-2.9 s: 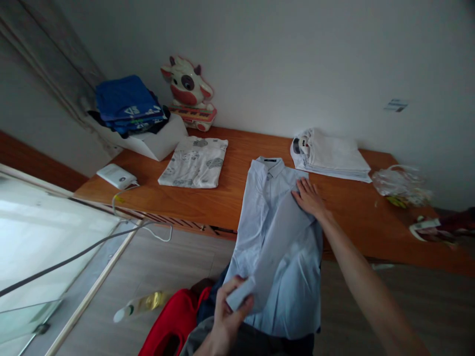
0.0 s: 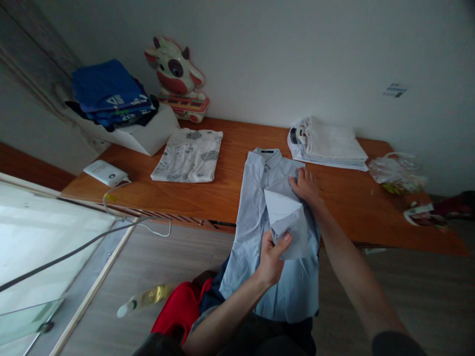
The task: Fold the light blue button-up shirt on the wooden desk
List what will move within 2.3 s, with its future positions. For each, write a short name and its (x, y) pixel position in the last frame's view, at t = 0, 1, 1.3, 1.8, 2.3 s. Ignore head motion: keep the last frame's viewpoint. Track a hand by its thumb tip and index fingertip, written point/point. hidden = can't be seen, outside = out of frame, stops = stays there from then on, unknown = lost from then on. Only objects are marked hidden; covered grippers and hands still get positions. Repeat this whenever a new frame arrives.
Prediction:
left hand: (290, 233)/(288, 226) (285, 230)/(286, 221) (305, 249)/(311, 232) (330, 294)/(335, 260) (343, 329)/(347, 299)
right hand: (292, 178)/(298, 170) (292, 178)/(299, 168) (292, 178)/(299, 168) (339, 195)/(331, 188) (321, 298)/(306, 289)

